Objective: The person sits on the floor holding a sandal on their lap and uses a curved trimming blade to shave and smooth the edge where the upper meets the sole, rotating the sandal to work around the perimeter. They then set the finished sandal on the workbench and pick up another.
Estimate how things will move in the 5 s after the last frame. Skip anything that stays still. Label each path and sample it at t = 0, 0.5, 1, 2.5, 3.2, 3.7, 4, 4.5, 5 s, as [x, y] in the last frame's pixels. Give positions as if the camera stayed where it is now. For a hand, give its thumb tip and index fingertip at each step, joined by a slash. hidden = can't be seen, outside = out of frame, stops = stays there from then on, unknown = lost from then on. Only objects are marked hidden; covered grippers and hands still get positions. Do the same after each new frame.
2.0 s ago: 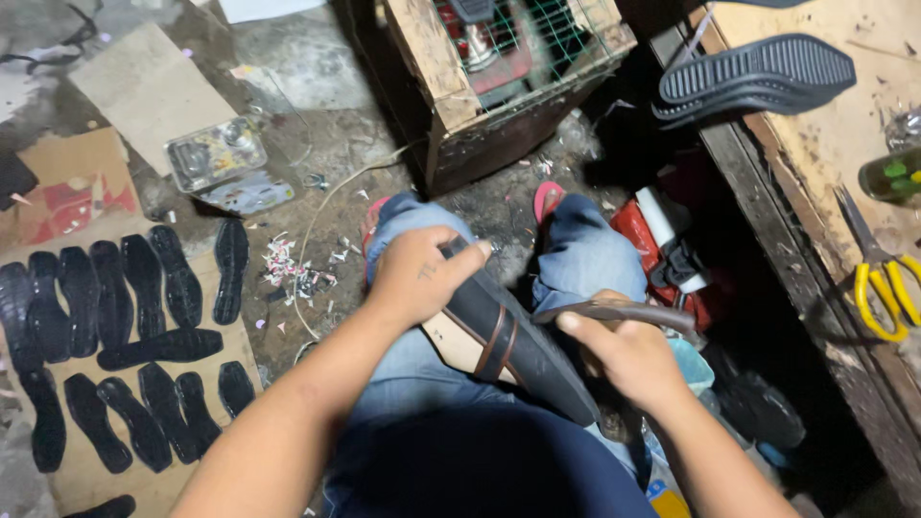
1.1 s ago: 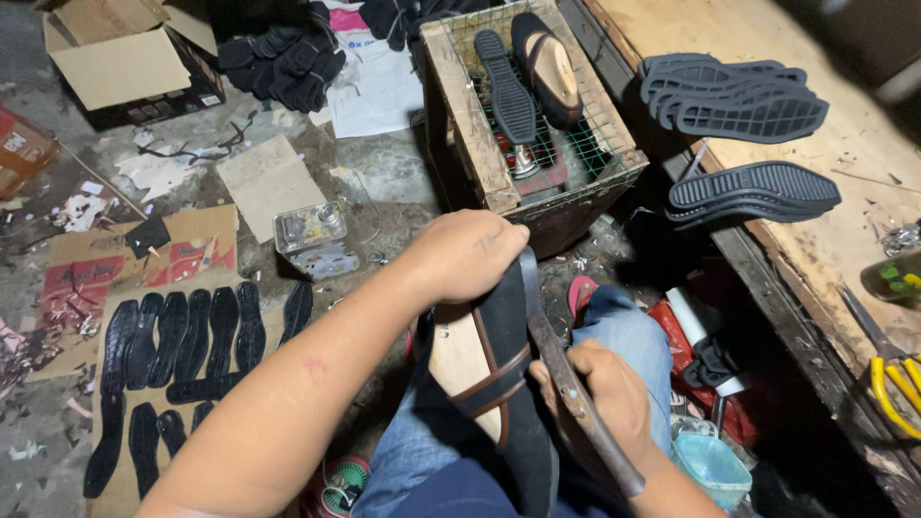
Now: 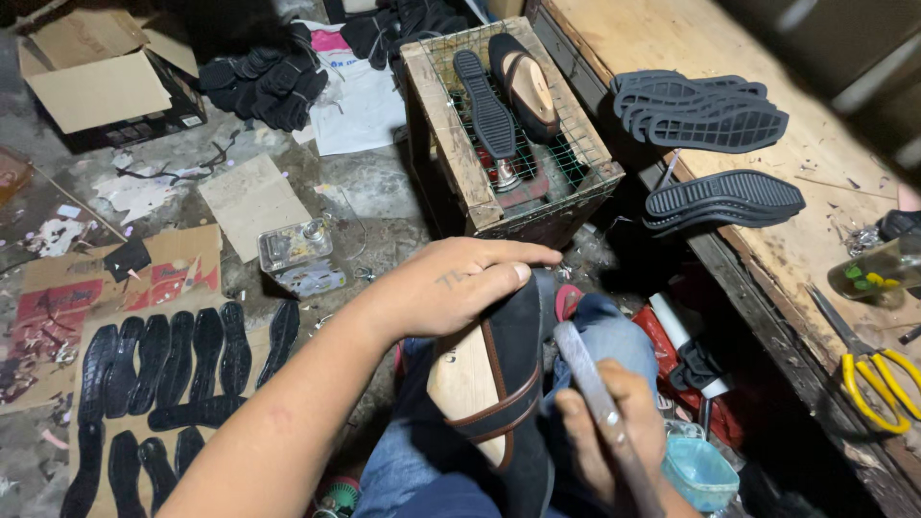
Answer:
black shoe with brown-trimmed strap on a wooden last: [504, 388] [496, 396] [492, 398] [518, 421] [499, 395] [489, 391] [493, 394] [507, 397] [511, 408]
cobbler's hammer with curved metal head: [607, 417] [575, 401] [572, 411] [625, 299] [583, 422] [557, 418] [562, 402] [628, 358] [595, 343]
left hand: [520, 275]/[553, 262] [519, 284]/[537, 275] [515, 285]/[534, 273] [551, 308]/[553, 302] [515, 280]/[535, 269] [504, 281]/[520, 274] [510, 287]/[524, 279] [529, 292]/[552, 278] [537, 292]/[549, 277]
right hand: [564, 393]/[584, 380] [532, 379]/[571, 371] [529, 378]/[565, 368] [569, 285]/[597, 263] [549, 403]/[577, 385] [534, 390]/[556, 371] [541, 381]/[562, 359] [583, 337]/[618, 316] [561, 322]/[588, 309]

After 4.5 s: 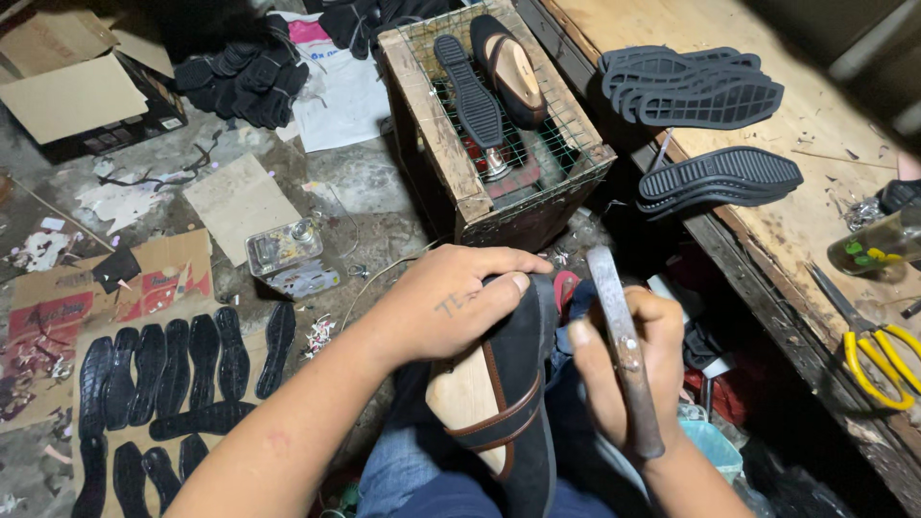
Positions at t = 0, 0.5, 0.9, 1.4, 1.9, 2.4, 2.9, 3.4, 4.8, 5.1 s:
black shoe with brown-trimmed strap on a wooden last: [501, 399] [505, 410] [503, 407] [502, 412] [503, 417] [505, 409] [502, 382] [422, 400] [431, 398] [427, 394]
cobbler's hammer with curved metal head: [625, 350] [591, 335] [598, 347] [583, 354] [591, 350] [589, 348] [612, 355] [574, 383] [551, 403] [548, 394]
left hand: [518, 289]/[542, 272] [527, 289]/[539, 271] [527, 288]/[539, 270] [523, 294]/[533, 274] [527, 298]/[533, 279] [528, 291]/[531, 272] [516, 291]/[520, 257] [472, 306]/[473, 302] [475, 338]/[482, 328] [476, 338]/[478, 323]
right hand: [577, 330]/[612, 307] [555, 316]/[581, 300] [548, 342]/[573, 313] [545, 342]/[570, 321] [548, 337]/[571, 316] [547, 337]/[567, 313] [565, 345]/[573, 308] [530, 375]/[542, 353] [506, 397]/[520, 397] [502, 389]/[517, 390]

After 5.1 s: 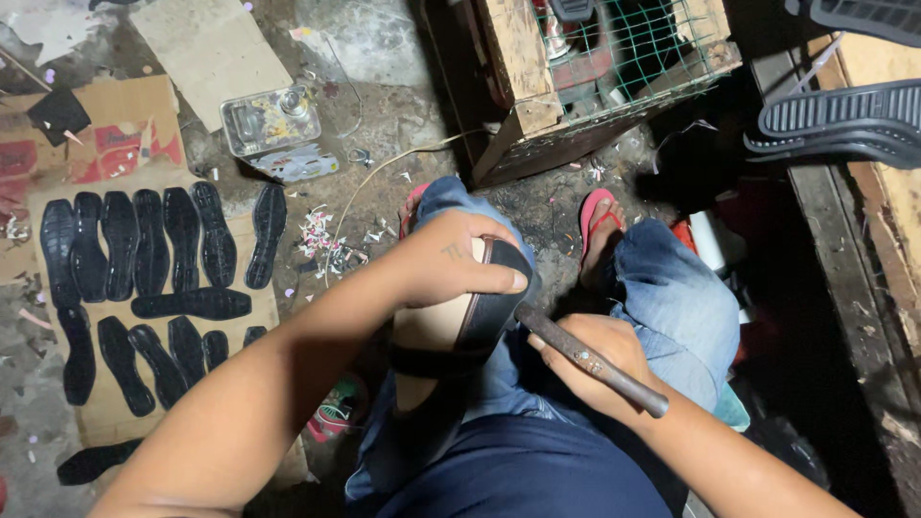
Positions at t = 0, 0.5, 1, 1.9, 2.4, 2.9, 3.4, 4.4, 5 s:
black shoe with brown-trimmed strap on a wooden last: [449, 342] [450, 340] [452, 336] [451, 343] [449, 342] [449, 342] [447, 343] [509, 363] [531, 415]
cobbler's hammer with curved metal head: [590, 360] [578, 350] [589, 363] [589, 357] [608, 331] [599, 323] [620, 318] [686, 356] [645, 386]
left hand: [516, 286]/[518, 265] [517, 278]/[516, 254] [508, 277]/[517, 260] [518, 277]/[520, 255] [513, 281]/[514, 260] [517, 281]/[518, 266] [508, 283]/[518, 262] [555, 308]/[559, 193] [552, 296]/[563, 192]
right hand: [537, 346]/[552, 348] [526, 332]/[541, 338] [533, 351]/[557, 364] [531, 350]/[552, 351] [546, 325]/[560, 332] [536, 311]/[555, 323] [559, 315]/[571, 323] [622, 340]/[627, 304] [608, 391]/[586, 349]

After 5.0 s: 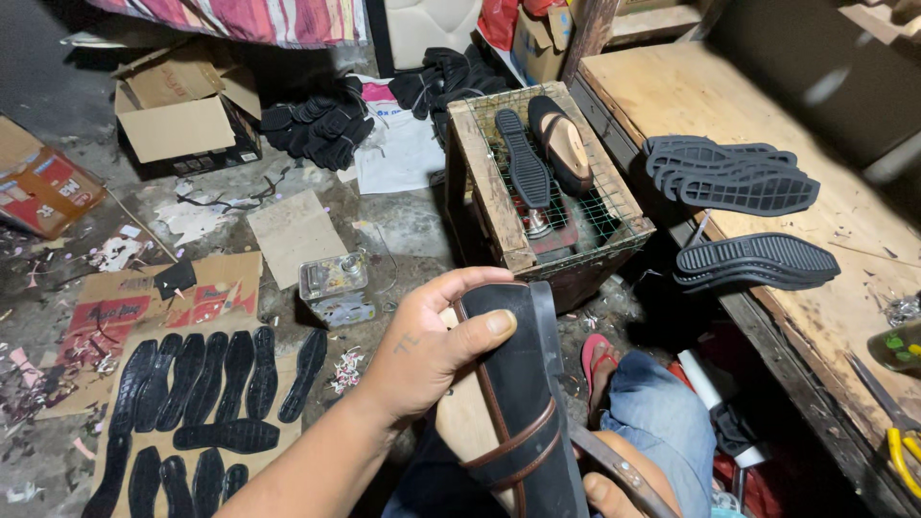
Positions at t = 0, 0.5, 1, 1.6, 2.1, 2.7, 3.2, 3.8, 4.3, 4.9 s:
black shoe with brown-trimmed strap on a wooden last: [504, 410] [511, 420] [514, 426] [517, 428] [513, 430] [518, 428] [521, 424] [528, 383] [537, 404] [542, 414]
cobbler's hammer with curved metal head: [627, 475] [625, 487] [625, 493] [630, 483] [620, 453] [626, 468] [656, 457] [679, 483] [687, 494] [651, 506]
left hand: [505, 321]/[515, 282] [511, 335]/[518, 296] [529, 361]/[519, 303] [532, 355]/[521, 301] [525, 356]/[522, 306] [530, 355]/[524, 304] [526, 367]/[526, 302] [534, 428]/[552, 328] [538, 449]/[560, 366] [555, 447]/[565, 378]
right hand: [594, 476]/[576, 446] [595, 483]/[572, 458] [592, 482]/[559, 463] [591, 476]/[596, 433] [578, 441]/[582, 410] [586, 448]/[587, 420] [619, 446]/[615, 415] [629, 478]/[628, 461] [614, 480]/[631, 464] [594, 469]/[642, 479]

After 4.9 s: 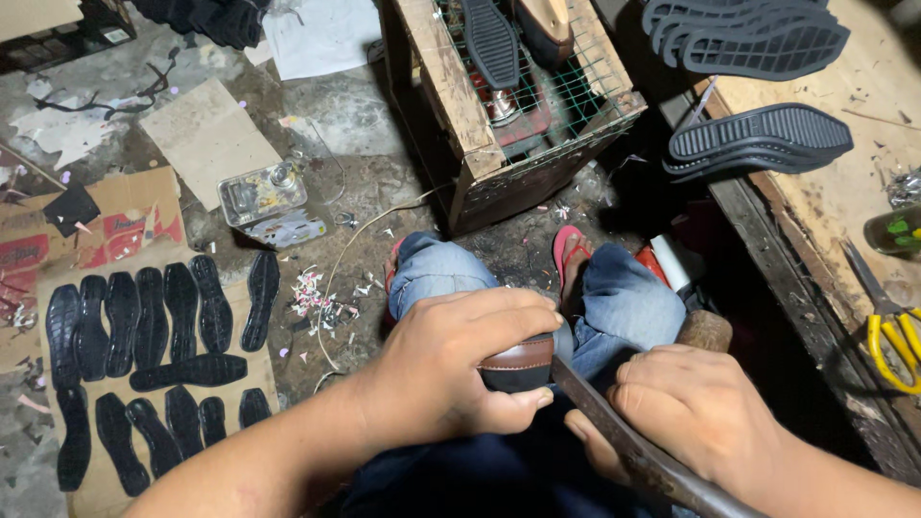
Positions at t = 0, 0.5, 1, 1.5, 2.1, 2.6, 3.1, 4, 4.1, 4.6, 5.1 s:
black shoe with brown-trimmed strap on a wooden last: [518, 364] [517, 322] [525, 359] [526, 387] [517, 396] [477, 381] [529, 334] [536, 318] [538, 313] [548, 311] [546, 317]
cobbler's hammer with curved metal head: [648, 460] [668, 416] [711, 402] [687, 464] [705, 417] [669, 457] [658, 495] [606, 450] [602, 446] [628, 437] [601, 445]
left hand: [536, 399]/[546, 320] [530, 360]/[550, 285] [538, 398]/[565, 326] [543, 419]/[572, 361] [525, 435]/[552, 359] [398, 321]/[395, 267] [502, 339]/[536, 330] [529, 316]/[547, 314] [531, 312]/[546, 309] [534, 325]/[544, 306] [533, 326]/[541, 308]
right hand: [582, 418]/[638, 431] [588, 385]/[630, 386] [620, 404]/[666, 407] [592, 432]/[652, 435] [611, 435]/[666, 432] [581, 465]/[633, 456] [588, 483]/[635, 481] [572, 423]/[602, 433] [573, 418]/[600, 428] [588, 423]/[615, 431] [567, 425]/[596, 436]

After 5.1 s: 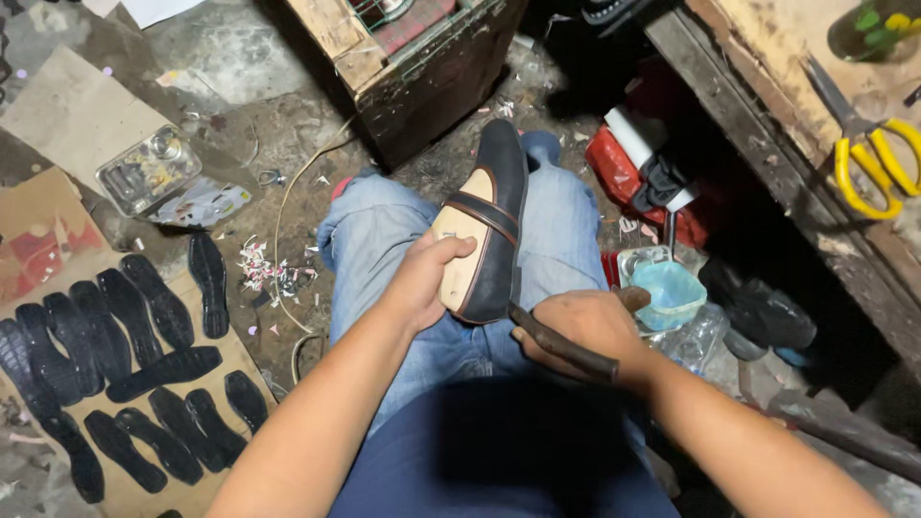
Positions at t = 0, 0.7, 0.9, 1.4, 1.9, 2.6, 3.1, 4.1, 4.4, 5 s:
black shoe with brown-trimmed strap on a wooden last: [484, 227] [488, 218] [489, 215] [493, 218] [493, 218] [457, 203] [350, 238] [353, 234] [349, 239] [342, 240]
cobbler's hammer with curved metal head: [561, 347] [575, 326] [571, 315] [577, 305] [576, 294] [603, 268] [490, 284] [493, 318] [486, 312] [518, 325]
left hand: [470, 242]/[479, 219] [486, 233]/[485, 217] [490, 229]/[489, 209] [493, 239]/[494, 219] [493, 239]/[494, 222] [445, 231]/[460, 210] [303, 157]/[275, 157] [326, 161]/[287, 156] [329, 160]/[276, 152] [298, 165]/[279, 165]
right hand: [523, 336]/[556, 339] [528, 319]/[553, 321] [528, 310]/[556, 314] [534, 307]/[558, 308] [534, 302]/[544, 300] [542, 281]/[561, 255] [457, 300]/[465, 268] [448, 303]/[471, 303] [437, 301]/[465, 299] [480, 322]/[498, 307]

